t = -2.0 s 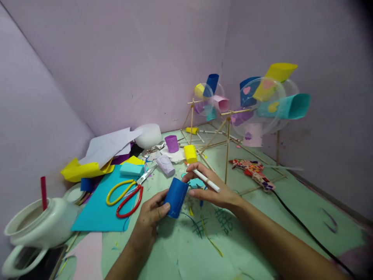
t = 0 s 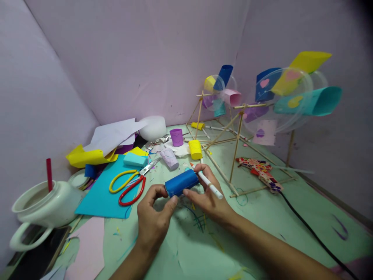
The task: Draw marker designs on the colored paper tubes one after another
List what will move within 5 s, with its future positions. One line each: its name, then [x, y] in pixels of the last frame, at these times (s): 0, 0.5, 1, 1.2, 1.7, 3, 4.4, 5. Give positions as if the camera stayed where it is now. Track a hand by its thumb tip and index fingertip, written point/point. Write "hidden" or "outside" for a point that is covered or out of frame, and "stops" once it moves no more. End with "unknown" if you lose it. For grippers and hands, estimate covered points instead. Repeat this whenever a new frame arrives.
dark blue paper tube: [181, 183] [178, 186] [178, 186] [175, 185] [177, 184] [172, 189] [173, 186] [172, 185]
white marker with orange tip: [208, 183] [205, 185] [209, 184] [209, 182] [211, 181] [217, 184] [209, 186] [222, 184]
left hand: [175, 195]/[168, 196] [178, 194]/[166, 181] [176, 192]/[165, 183] [175, 192]/[164, 182] [175, 194]/[166, 181] [178, 194]/[165, 178] stops
right hand: [185, 192]/[195, 174] [183, 194]/[191, 177] [186, 191]/[194, 173] [188, 188]/[196, 170] [189, 185]/[198, 169] [197, 179]/[191, 185] [192, 183]/[187, 188] [199, 178]/[193, 176]

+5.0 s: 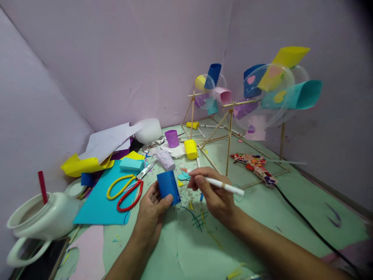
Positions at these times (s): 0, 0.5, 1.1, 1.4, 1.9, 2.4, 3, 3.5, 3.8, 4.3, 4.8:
dark blue paper tube: [168, 187] [168, 186] [166, 185] [165, 185] [169, 185] [169, 184] [173, 187] [184, 189] [177, 182] [174, 179] [173, 179]
white marker with orange tip: [216, 183] [193, 190] [198, 191] [197, 198] [202, 182] [206, 184] [207, 176] [205, 175] [218, 160] [200, 183] [210, 179]
left hand: [174, 193]/[164, 178] [166, 186]/[164, 177] [169, 187]/[160, 178] [167, 187]/[158, 179] [168, 186]/[167, 179] [167, 185]/[167, 179] [168, 187]/[170, 180] [175, 200]/[178, 185] [173, 194]/[173, 183] [173, 192]/[171, 182] [166, 188]/[169, 182]
right hand: [193, 179]/[187, 178] [181, 191]/[179, 174] [185, 193]/[177, 193] [184, 197]/[177, 197] [192, 185]/[185, 186] [189, 189]/[182, 191] [191, 174]/[190, 163] [189, 180]/[186, 168] [203, 158]/[196, 152] [186, 186]/[181, 186] [194, 176]/[188, 179]

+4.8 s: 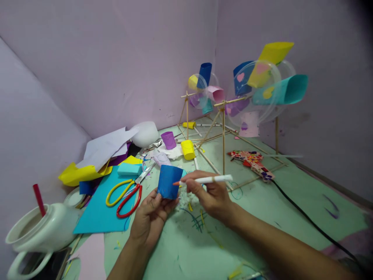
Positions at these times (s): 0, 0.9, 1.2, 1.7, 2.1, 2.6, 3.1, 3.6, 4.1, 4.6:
dark blue paper tube: [170, 182] [171, 185] [173, 187] [181, 198] [176, 194] [173, 191] [171, 192] [166, 191] [167, 193] [164, 192]
white marker with orange tip: [204, 180] [217, 163] [205, 175] [200, 182] [213, 170] [211, 175] [216, 168] [214, 168] [213, 173] [215, 170]
left hand: [164, 192]/[166, 185] [162, 192]/[166, 183] [165, 192]/[172, 187] [182, 207]/[180, 191] [179, 200]/[176, 188] [178, 199]/[173, 185] [167, 198]/[172, 190] [158, 196]/[172, 189] [157, 199]/[174, 190] [154, 197]/[169, 189]
right hand: [188, 179]/[183, 182] [199, 160]/[195, 155] [187, 179]/[186, 168] [185, 181]/[185, 175] [197, 169]/[190, 173] [190, 175]/[185, 180] [199, 166]/[193, 171] [199, 166]/[192, 171] [197, 171]/[192, 177] [200, 168]/[194, 176]

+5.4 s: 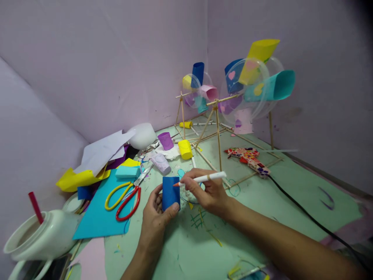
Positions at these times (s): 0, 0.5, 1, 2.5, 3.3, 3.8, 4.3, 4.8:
dark blue paper tube: [171, 193] [170, 192] [170, 191] [168, 186] [168, 187] [167, 186] [170, 188] [168, 189]
white marker with orange tip: [201, 180] [200, 178] [199, 183] [202, 183] [196, 186] [200, 185] [198, 186] [195, 193]
left hand: [178, 200]/[164, 184] [175, 199]/[162, 184] [177, 199]/[161, 183] [166, 195]/[165, 181] [169, 200]/[167, 182] [174, 199]/[152, 182] [177, 200]/[147, 182] [177, 200]/[146, 179]
right hand: [185, 179]/[181, 186] [186, 178]/[181, 185] [184, 184]/[179, 192] [184, 185]/[179, 191] [180, 188]/[176, 194] [182, 188]/[178, 195] [182, 188]/[178, 194] [179, 194]/[175, 201]

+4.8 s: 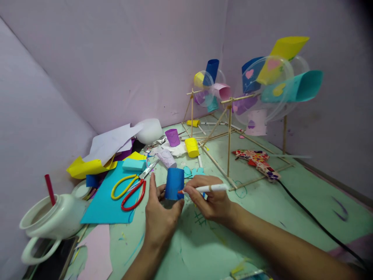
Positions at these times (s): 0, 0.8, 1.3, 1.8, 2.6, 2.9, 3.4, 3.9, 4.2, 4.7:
dark blue paper tube: [175, 184] [172, 181] [172, 178] [169, 178] [173, 179] [171, 179] [174, 179] [172, 179] [170, 182] [184, 178]
white marker with orange tip: [203, 189] [204, 184] [214, 177] [216, 175] [204, 188] [211, 182] [209, 189] [220, 180] [211, 169] [212, 170]
left hand: [183, 195]/[153, 172] [179, 191]/[150, 174] [170, 188]/[160, 175] [160, 189]/[169, 180] [163, 191]/[169, 178] [161, 191]/[167, 175] [167, 192]/[170, 175] [161, 191]/[169, 177] [159, 192]/[176, 180] [164, 186]/[165, 175]
right hand: [187, 189]/[183, 196] [189, 184]/[185, 192] [198, 177]/[191, 185] [201, 174]/[194, 183] [189, 189]/[182, 193] [192, 183]/[185, 190] [190, 189]/[183, 195] [203, 176]/[195, 183] [196, 162]/[189, 155] [195, 166]/[192, 161]

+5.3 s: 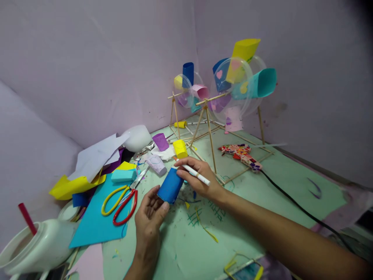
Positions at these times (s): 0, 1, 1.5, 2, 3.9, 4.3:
dark blue paper tube: [171, 186] [164, 185] [153, 184] [150, 186] [173, 175] [173, 175]
white marker with orange tip: [194, 173] [186, 190] [205, 160] [196, 173] hidden hidden
light teal paper tube: [124, 177] [124, 177] [124, 177] [124, 177] [130, 175] [131, 172]
left hand: [168, 200]/[158, 187] [161, 199]/[150, 188] [146, 197]/[143, 189] [136, 200]/[144, 191] [126, 163]/[110, 172] [129, 166]/[118, 163]
right hand: [179, 171]/[175, 166] [170, 193]/[168, 199] [191, 158]/[186, 156] [201, 174]/[184, 169] unknown

